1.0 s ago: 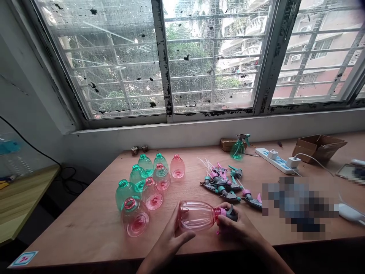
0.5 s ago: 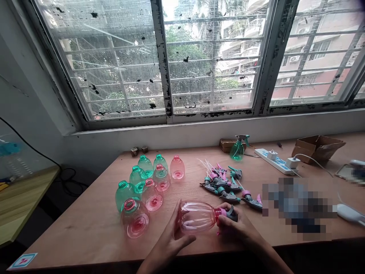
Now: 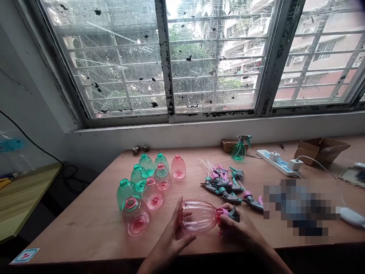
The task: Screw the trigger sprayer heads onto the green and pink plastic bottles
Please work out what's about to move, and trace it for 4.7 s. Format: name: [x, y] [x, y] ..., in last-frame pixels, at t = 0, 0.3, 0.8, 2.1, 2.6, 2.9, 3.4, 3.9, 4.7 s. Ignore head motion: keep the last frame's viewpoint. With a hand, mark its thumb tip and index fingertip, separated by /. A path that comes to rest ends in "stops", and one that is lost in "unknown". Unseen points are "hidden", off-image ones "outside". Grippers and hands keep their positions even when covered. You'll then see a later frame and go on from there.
left hand: [194, 236]/[181, 199] [194, 237]/[183, 200] [195, 237]/[183, 199] [195, 237]/[181, 199] [194, 234]/[181, 198] [192, 232]/[181, 198] [189, 228]/[181, 198] [190, 229]/[181, 199] [185, 219]/[183, 197]

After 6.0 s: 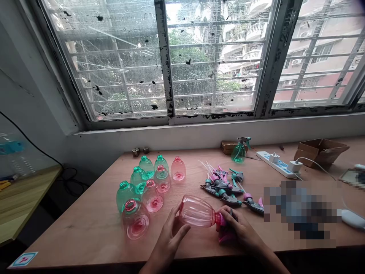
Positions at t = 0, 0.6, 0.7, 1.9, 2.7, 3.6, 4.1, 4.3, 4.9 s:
left hand: [187, 224]/[183, 202] [187, 220]/[187, 210] [188, 222]/[186, 208] [187, 222]/[186, 211] [189, 225]/[186, 210] [188, 225]/[186, 216] [190, 226]/[187, 212] [189, 224]/[187, 209] [191, 228]/[186, 209]

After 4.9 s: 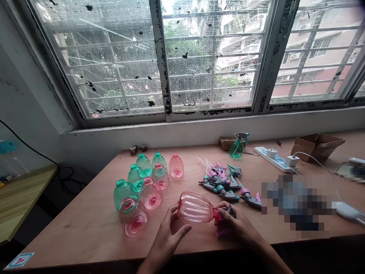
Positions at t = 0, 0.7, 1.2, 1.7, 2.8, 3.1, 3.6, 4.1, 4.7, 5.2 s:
left hand: [189, 225]/[184, 206] [186, 220]/[184, 211] [186, 219]/[184, 210] [187, 220]/[184, 207] [188, 223]/[185, 206] [187, 221]/[184, 211] [187, 221]/[184, 212] [187, 221]/[183, 211] [189, 223]/[183, 215] [188, 222]/[182, 214]

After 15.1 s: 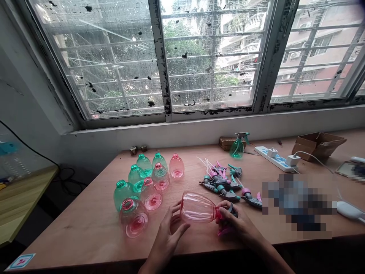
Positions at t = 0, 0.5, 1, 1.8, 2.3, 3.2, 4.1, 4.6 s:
pink translucent plastic bottle: [199, 207] [197, 208] [199, 210] [200, 207] [200, 207] [200, 208] [199, 215] [198, 213]
left hand: [188, 223]/[186, 207] [188, 222]/[185, 210] [180, 214]/[185, 216] [184, 219]/[182, 209] [184, 220]/[185, 207] [186, 222]/[184, 204] [183, 216]/[184, 201] [186, 224]/[182, 199]

